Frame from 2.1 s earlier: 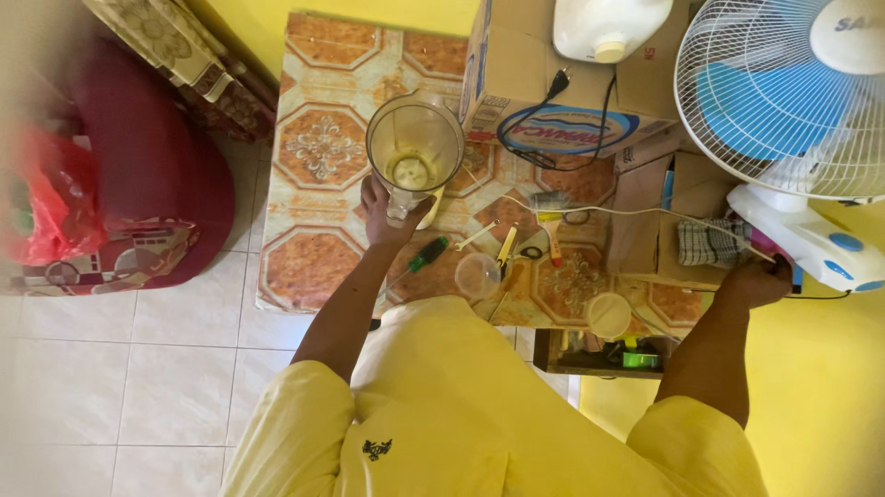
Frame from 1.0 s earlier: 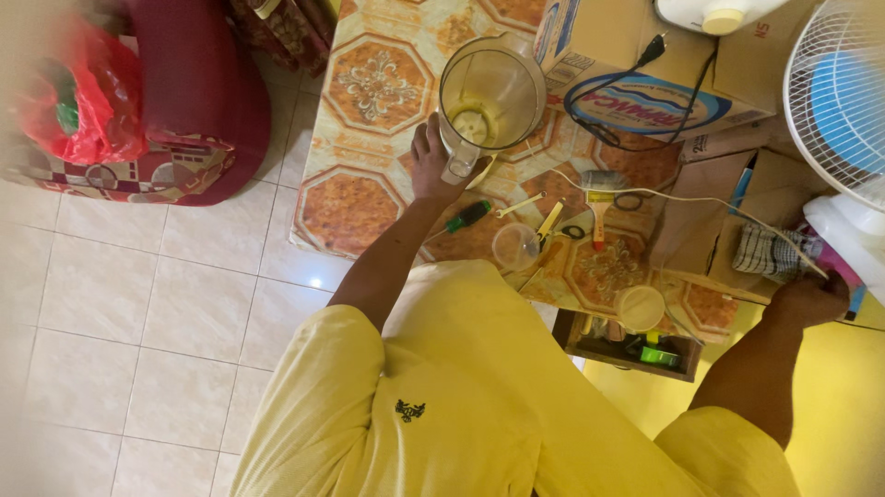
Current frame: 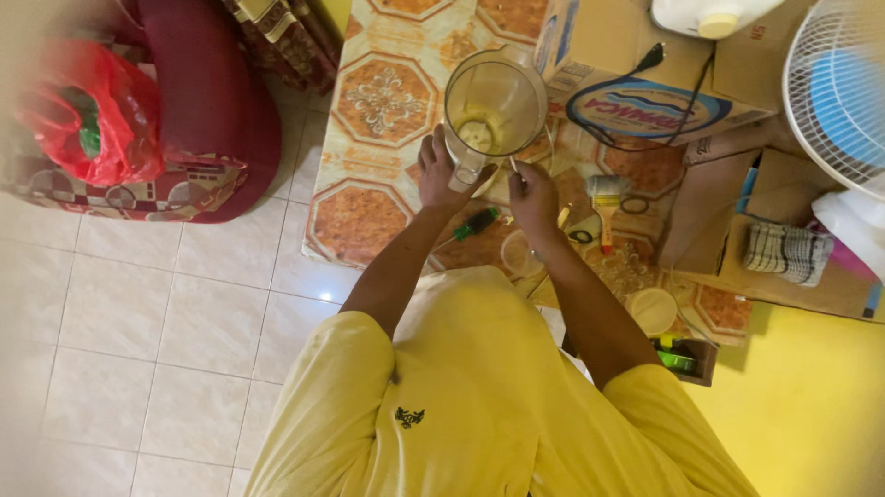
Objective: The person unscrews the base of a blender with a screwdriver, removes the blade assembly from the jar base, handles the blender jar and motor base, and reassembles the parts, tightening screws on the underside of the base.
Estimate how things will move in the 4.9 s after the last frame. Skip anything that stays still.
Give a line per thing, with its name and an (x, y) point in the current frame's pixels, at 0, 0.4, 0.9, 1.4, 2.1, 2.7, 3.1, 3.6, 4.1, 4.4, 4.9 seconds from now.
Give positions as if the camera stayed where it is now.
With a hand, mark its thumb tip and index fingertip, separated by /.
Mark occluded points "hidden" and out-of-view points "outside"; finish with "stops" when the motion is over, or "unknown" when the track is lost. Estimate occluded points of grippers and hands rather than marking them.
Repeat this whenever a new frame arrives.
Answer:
white blender with clear jar: (481, 130) (481, 130) (437, 108) (467, 13) outside outside outside stops
cream blender motor base with black cord: (712, 14) (712, 14) (712, 14) (712, 14) (712, 14) (712, 14) (712, 14) outside (648, 2) (542, 95) (466, 155)
left hand: (501, 168)/(436, 114) (500, 163)/(435, 111) (468, 135)/(395, 103) (494, 44)/(421, 7) outside (511, 17)/outside (489, 81)/(458, 68) (525, 92)/(518, 92) (529, 28)/(530, 24) (487, 40)/(495, 17) (443, 132)/(430, 115)
right hand: (511, 161)/(514, 151) (500, 150)/(502, 127) (469, 122)/(463, 94) (495, 33)/(492, 12) outside (509, 30)/(520, 27) unknown

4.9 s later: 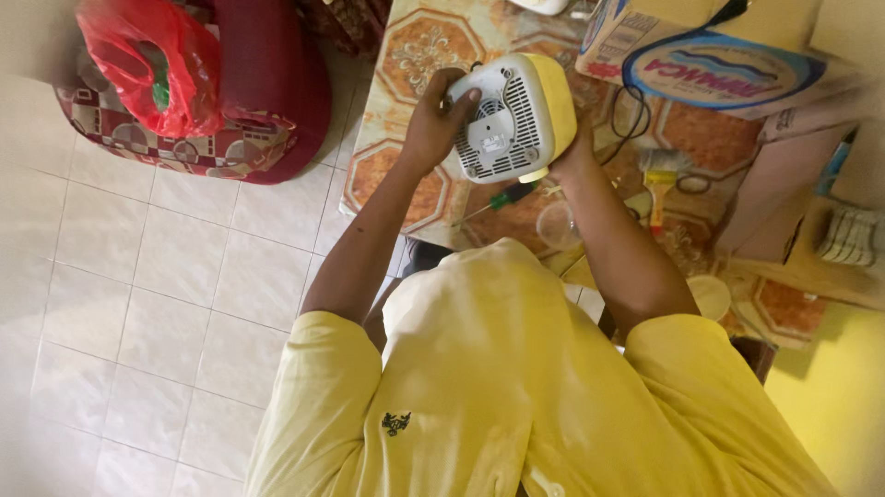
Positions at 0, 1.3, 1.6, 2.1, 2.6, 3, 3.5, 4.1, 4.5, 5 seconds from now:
cream blender motor base with black cord: (509, 117) (463, 166) (472, 159) (479, 154) (476, 156) (473, 155) (481, 156) stops
green-handled screwdriver: (506, 197) (506, 197) (506, 197) (506, 197) (506, 197) (506, 197) (512, 205) (551, 92) (531, 92) (530, 94)
left hand: (483, 86)/(472, 68) (449, 127)/(452, 107) (462, 117)/(466, 98) (466, 114)/(463, 98) (456, 120)/(451, 100) (452, 118)/(447, 94) (458, 122)/(456, 96) (461, 122)/(460, 96) (460, 126)/(458, 102) (459, 128)/(457, 104)
right hand: (566, 68)/(518, 60) (498, 130)/(474, 122) (515, 131)/(483, 127) (525, 137)/(504, 145) (563, 165)/(563, 163) (525, 198)/(521, 182) (516, 211)/(522, 190) (578, 88)/(587, 85) (543, 94)/(547, 81) (533, 95)/(539, 85)

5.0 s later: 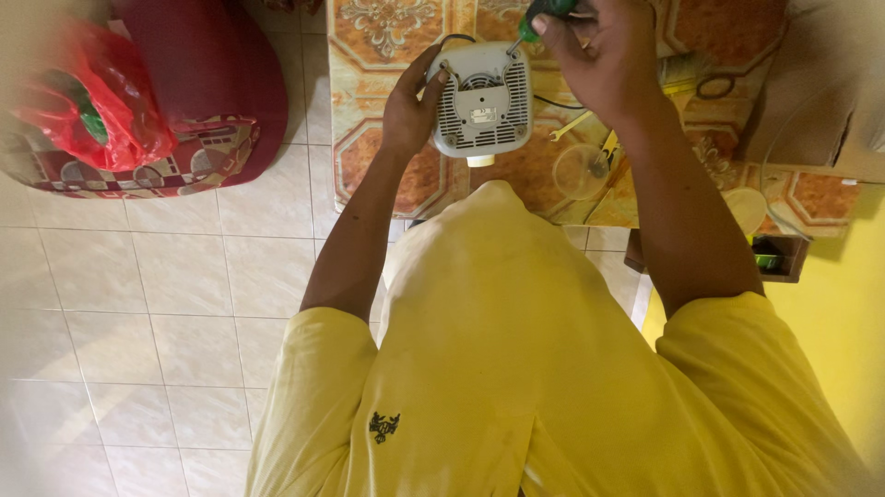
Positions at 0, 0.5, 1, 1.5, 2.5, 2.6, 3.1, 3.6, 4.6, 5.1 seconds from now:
cream blender motor base with black cord: (481, 99) (481, 100) (481, 105) (479, 105) (474, 124) (475, 122) (482, 111) (486, 102) stops
green-handled screwdriver: (535, 23) (519, 40) (494, 35) (493, 45) (516, 78) (517, 79) (521, 69) (531, 54) (533, 50) (521, 47)
left hand: (446, 76)/(435, 47) (445, 78)/(435, 48) (446, 78)/(436, 48) (443, 80)/(433, 50) (434, 109)/(425, 79) (435, 108)/(426, 78) (444, 94)/(432, 66) (449, 83)/(436, 53) stops
right hand: (542, 26)/(548, 11) (512, 53)/(516, 24) (494, 46)/(498, 17) (492, 57)/(494, 24) (527, 100)/(530, 62) (528, 100)/(530, 64) (528, 86)/(532, 51) (534, 68)/(539, 41) (530, 66)/(535, 38) (516, 66)/(520, 29)

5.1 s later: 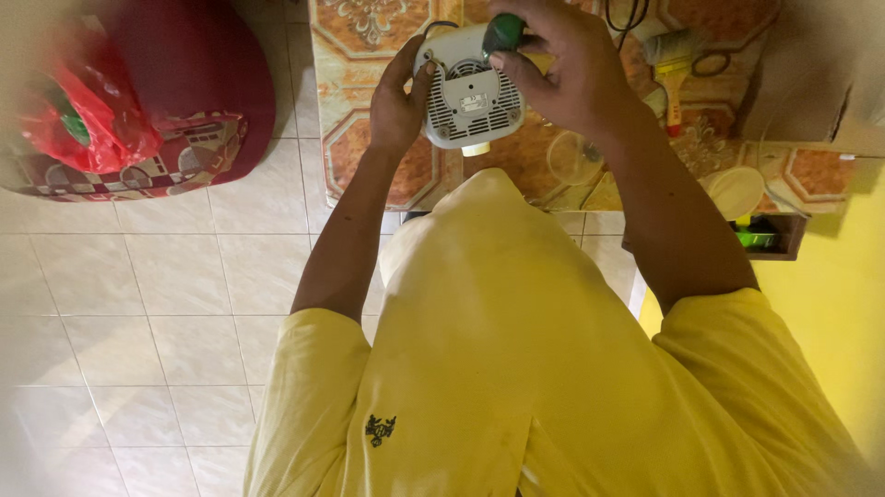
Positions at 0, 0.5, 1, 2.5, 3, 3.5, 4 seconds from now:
green-handled screwdriver: (502, 37) (506, 26) (493, 37) (513, 35) (528, 33) (527, 31) (515, 38)
left hand: (432, 67)/(417, 37) (430, 68)/(415, 37) (429, 71)/(415, 41) (441, 54)/(436, 20) (443, 53)/(436, 20) (499, 67)/(505, 38) (481, 65)/(488, 57)
right hand: (499, 56)/(502, 17) (490, 47)/(510, 19) (486, 62)/(494, 26) (512, 39)/(512, 16) (538, 38)/(540, 21) (527, 33)/(534, 7) (514, 39)/(517, 3)

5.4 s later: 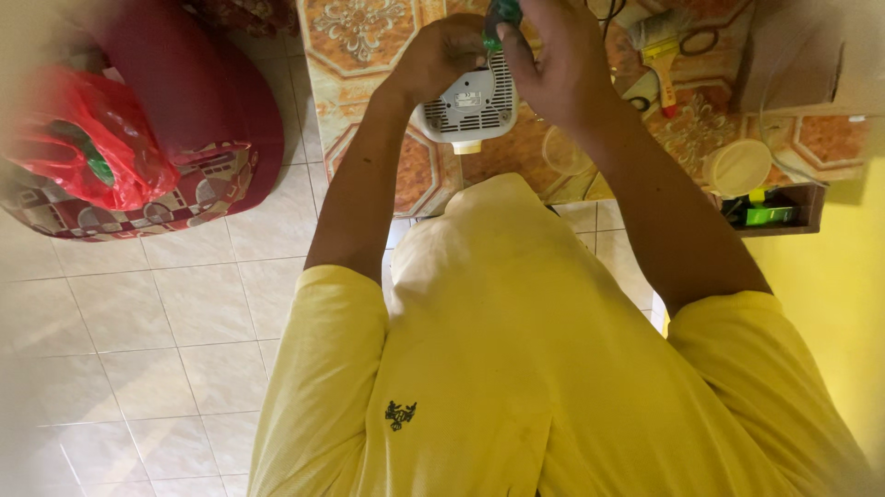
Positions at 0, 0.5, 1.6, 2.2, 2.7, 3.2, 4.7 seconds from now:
right hand: (503, 28)/(501, 2) (514, 28)/outside (508, 36)/outside (515, 24)/outside (514, 32)/outside (509, 24)/(511, 1) (505, 26)/(517, 22)

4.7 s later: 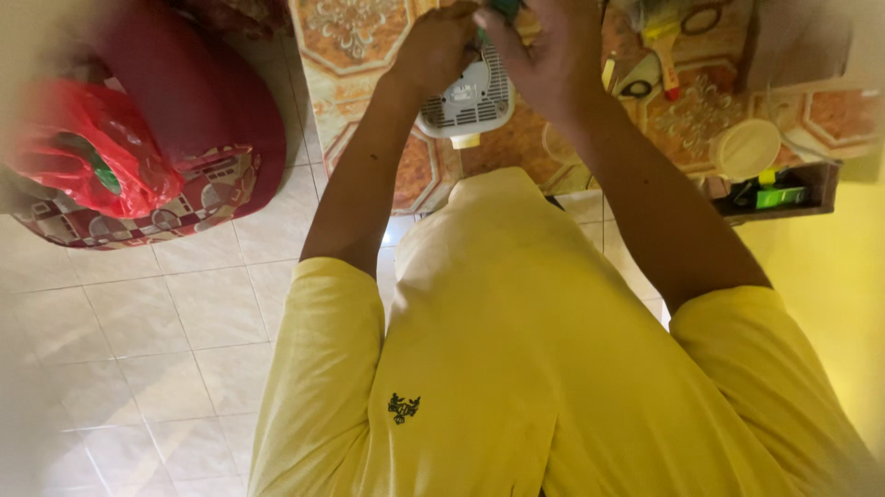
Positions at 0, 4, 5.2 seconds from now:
cream blender motor base with black cord: (465, 86) (455, 99) (456, 15)
green-handled screwdriver: (498, 11) (574, 63) (574, 63)
left hand: (473, 55)/(476, 39) (508, 184)/(507, 180) (440, 10)/outside
right hand: (491, 18)/(503, 13) (642, 17)/(654, 33) outside

